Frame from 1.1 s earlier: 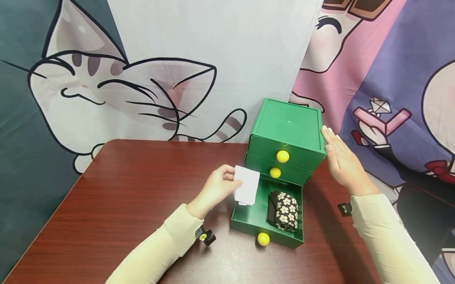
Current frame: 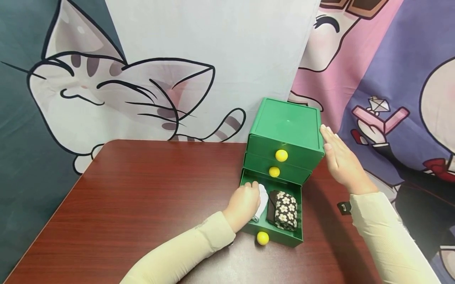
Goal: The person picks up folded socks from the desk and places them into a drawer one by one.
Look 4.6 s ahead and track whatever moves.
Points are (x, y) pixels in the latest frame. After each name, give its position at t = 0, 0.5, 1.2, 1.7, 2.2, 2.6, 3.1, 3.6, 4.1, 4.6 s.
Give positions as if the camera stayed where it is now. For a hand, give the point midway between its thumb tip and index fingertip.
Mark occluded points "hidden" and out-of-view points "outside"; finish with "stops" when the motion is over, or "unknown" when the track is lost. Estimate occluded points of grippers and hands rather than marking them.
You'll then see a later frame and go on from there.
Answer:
green drawer with yellow knob: (268, 216) (268, 216) (268, 216) (268, 216) (268, 216) (267, 213) (269, 205) (268, 195) (270, 188) (271, 184)
left hand: (255, 192) (253, 188) (250, 204) (249, 225) (254, 242) (260, 240) (264, 227) (264, 212) (267, 198) (268, 190)

